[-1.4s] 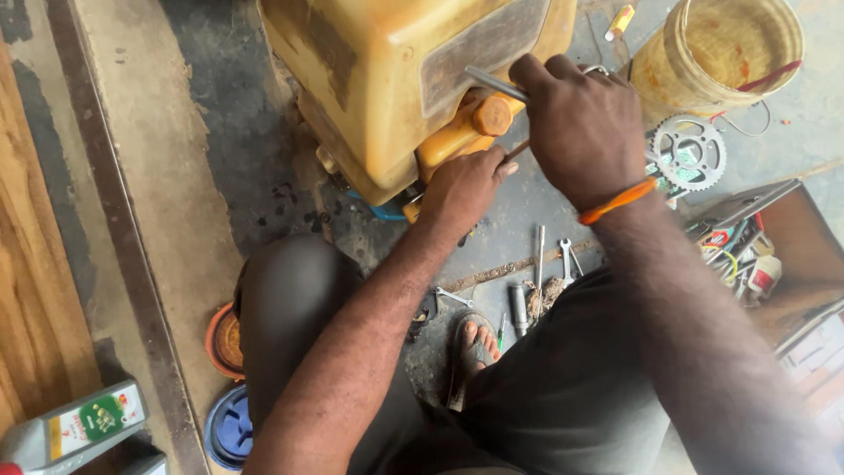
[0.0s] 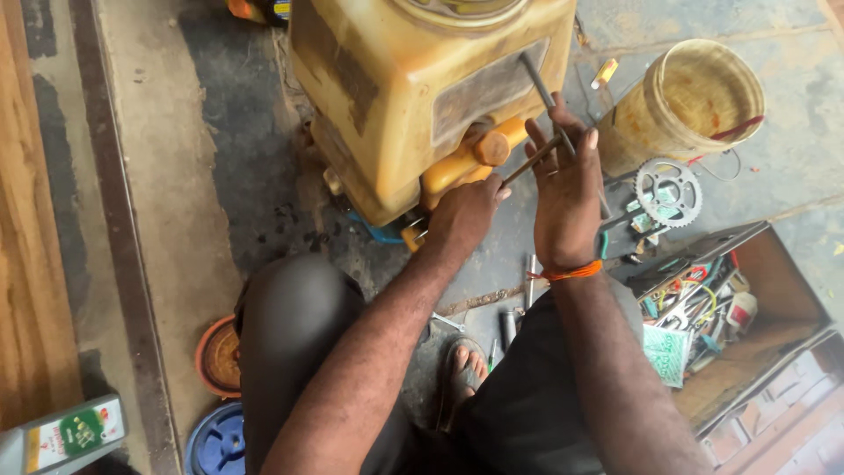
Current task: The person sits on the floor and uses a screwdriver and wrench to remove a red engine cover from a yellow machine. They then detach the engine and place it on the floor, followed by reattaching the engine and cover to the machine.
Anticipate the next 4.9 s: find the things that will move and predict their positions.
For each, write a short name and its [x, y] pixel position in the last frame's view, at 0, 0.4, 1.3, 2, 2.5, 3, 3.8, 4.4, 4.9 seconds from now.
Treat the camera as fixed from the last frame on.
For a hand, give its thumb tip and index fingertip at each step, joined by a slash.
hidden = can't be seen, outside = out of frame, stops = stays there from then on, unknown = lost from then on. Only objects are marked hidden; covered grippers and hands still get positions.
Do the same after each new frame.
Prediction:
metal T-handle socket wrench: [551, 145] [541, 156] [523, 170] [543, 158] [547, 166] [525, 162] [553, 161] [669, 167] [621, 198]
left hand: [508, 191]/[492, 193] [505, 198]/[487, 197] [488, 206]/[482, 201] [490, 215]/[481, 200] [491, 220]/[483, 199] [488, 222]/[477, 207] [475, 231]/[463, 220] [457, 215]/[453, 215] [471, 217]/[472, 212]
right hand: [595, 140]/[552, 121] [572, 123]/[546, 115] [505, 143]/[518, 125] [585, 157]/[559, 118] [560, 134]/[542, 134] [524, 129]/[527, 105] [582, 139]/[539, 127] [679, 114]/[631, 110] [643, 143]/[620, 151]

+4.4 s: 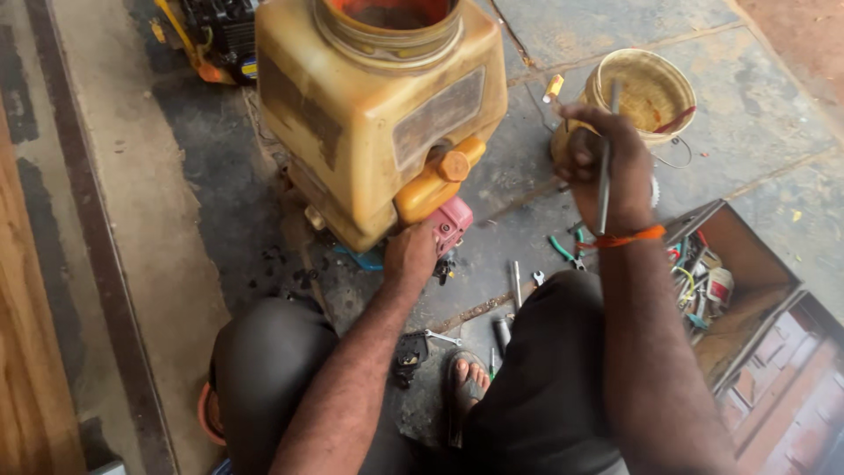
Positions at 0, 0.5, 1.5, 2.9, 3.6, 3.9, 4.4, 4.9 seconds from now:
metal T-handle socket wrench: [604, 161] [577, 195] [586, 194] [587, 195] [582, 197] [582, 197] [589, 190] [585, 190]
left hand: [435, 233]/[432, 234] [449, 234]/[448, 228] [442, 235]/[439, 228] [444, 237]/[443, 223] [445, 230]/[442, 222] [446, 226]/[442, 219] [448, 231]/[441, 223] [467, 229]/[444, 235]
right hand: [603, 116]/[564, 118] [585, 144]/[568, 154] [586, 147]/[568, 159] [589, 149]/[570, 160] [585, 147]/[568, 159] [585, 148]/[567, 159] [600, 134]/[576, 153] [595, 133]/[573, 152]

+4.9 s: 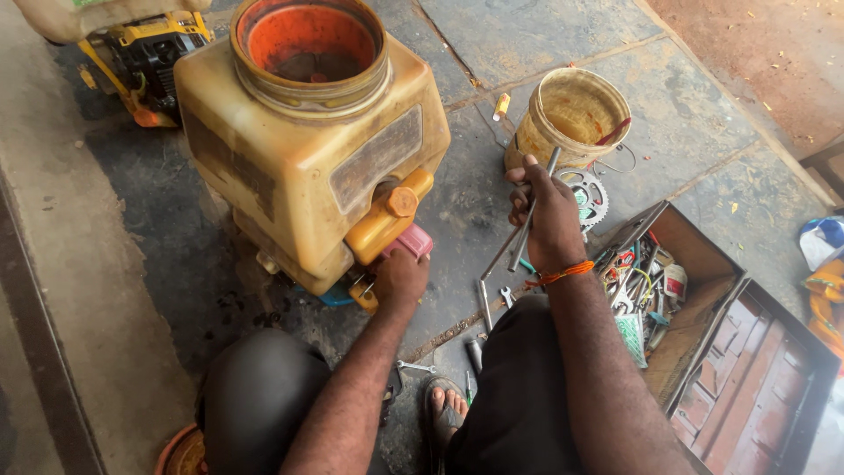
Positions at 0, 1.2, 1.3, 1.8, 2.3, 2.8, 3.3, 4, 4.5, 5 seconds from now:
metal T-handle socket wrench: [530, 215] [466, 205] [463, 204] [439, 210] [426, 201] [434, 203] [430, 211] [448, 209] [446, 202] [437, 199]
left hand: [427, 256]/[405, 265] [414, 249]/[413, 242] [413, 250]/[412, 243] [409, 250]/[408, 249] [426, 235]/[419, 224] [430, 236]/[422, 231] [433, 236]/[428, 228] [427, 236]/[427, 225] [431, 236]/[424, 231] [427, 234]/[420, 225]
right hand: [533, 161]/[515, 179] [475, 140]/[438, 162] [468, 142]/[435, 164] [439, 153]/[424, 167] [413, 200]/[405, 180] [394, 203]/[391, 157] [399, 215]/[427, 155] [471, 186]/[432, 201] [457, 228]/[457, 225] [436, 261]/[449, 220]

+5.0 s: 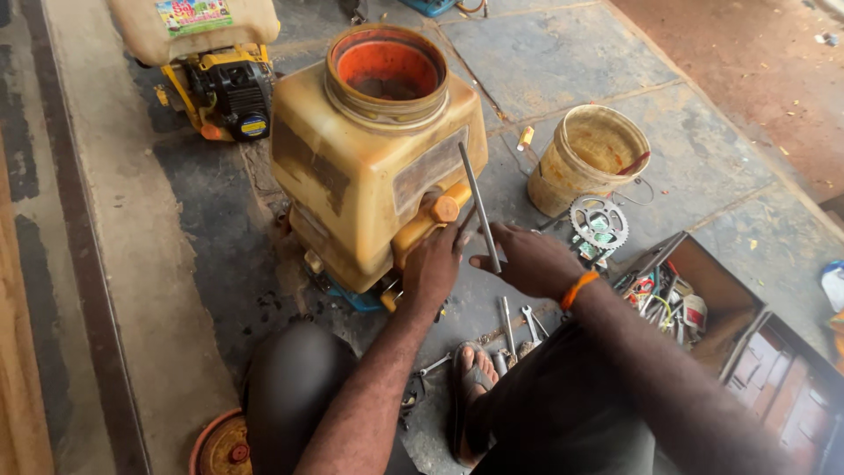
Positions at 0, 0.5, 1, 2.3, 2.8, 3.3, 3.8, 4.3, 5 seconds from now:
metal T-handle socket wrench: [475, 211] [474, 207] [479, 222] [503, 223] [497, 221] [492, 223] [484, 224] [485, 218] [521, 197]
left hand: [463, 243]/[457, 234] [456, 252]/[453, 238] [464, 251]/[457, 241] [470, 250]/[460, 246] [463, 251]/[461, 244] [464, 254]/[454, 247] [460, 253]/[451, 255] [449, 265]/[443, 265] [432, 276]/[433, 269]
right hand: [474, 264]/[485, 230] [454, 248]/[464, 229] [458, 238]/[460, 230] [470, 239]/[477, 235] [474, 237]/[481, 232] [468, 237]/[471, 230] [461, 241]/[465, 231] [467, 236]/[464, 225] [498, 209]/[498, 207]

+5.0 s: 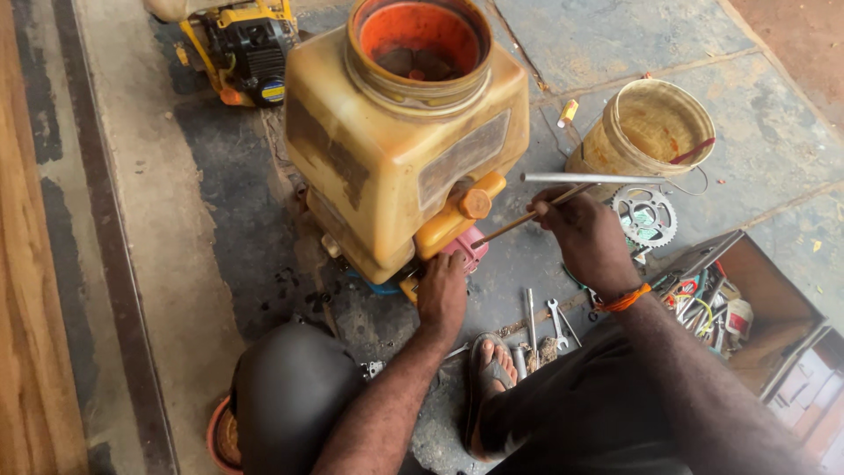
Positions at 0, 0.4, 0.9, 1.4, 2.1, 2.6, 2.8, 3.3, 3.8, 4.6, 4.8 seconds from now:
metal T-handle socket wrench: [567, 194] [561, 194] [556, 198] [555, 199] [557, 202] [551, 202] [555, 202] [550, 203] stops

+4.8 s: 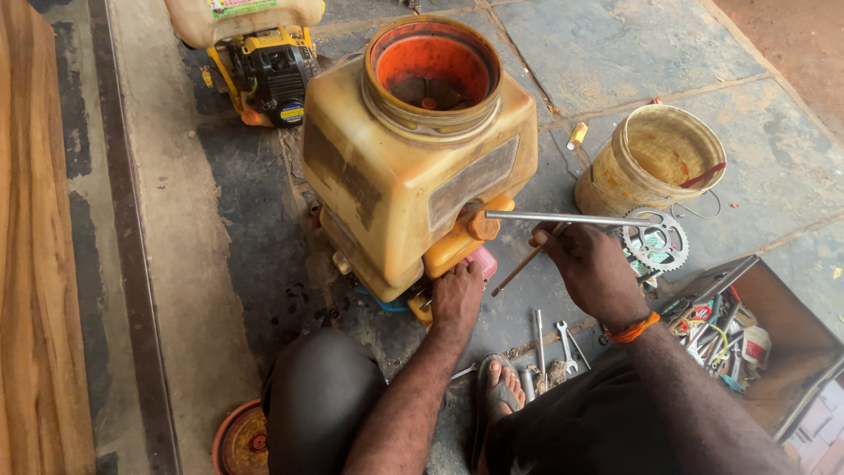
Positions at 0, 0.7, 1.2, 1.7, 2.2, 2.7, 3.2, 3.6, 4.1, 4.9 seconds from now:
metal T-handle socket wrench: [555, 231] [557, 232] [557, 232] [556, 233] [557, 232] [560, 235] [561, 236] [561, 238] [578, 230] hidden
left hand: [472, 283]/[467, 271] [473, 280]/[467, 269] [473, 277]/[468, 272] [474, 282]/[469, 272] [483, 285]/[473, 276] [473, 280]/[467, 272] [473, 281]/[469, 273] [471, 283]/[469, 275] [460, 285]/[458, 279] [402, 318]/[383, 294]
right hand: [538, 238]/[543, 236] [541, 239]/[547, 240] [542, 237]/[547, 238] [542, 239]/[545, 239] [543, 237]/[546, 239] [543, 240]/[549, 243] [544, 243]/[546, 248] [546, 240]/[546, 245] [559, 237]/[557, 238] [533, 336]/[528, 341]

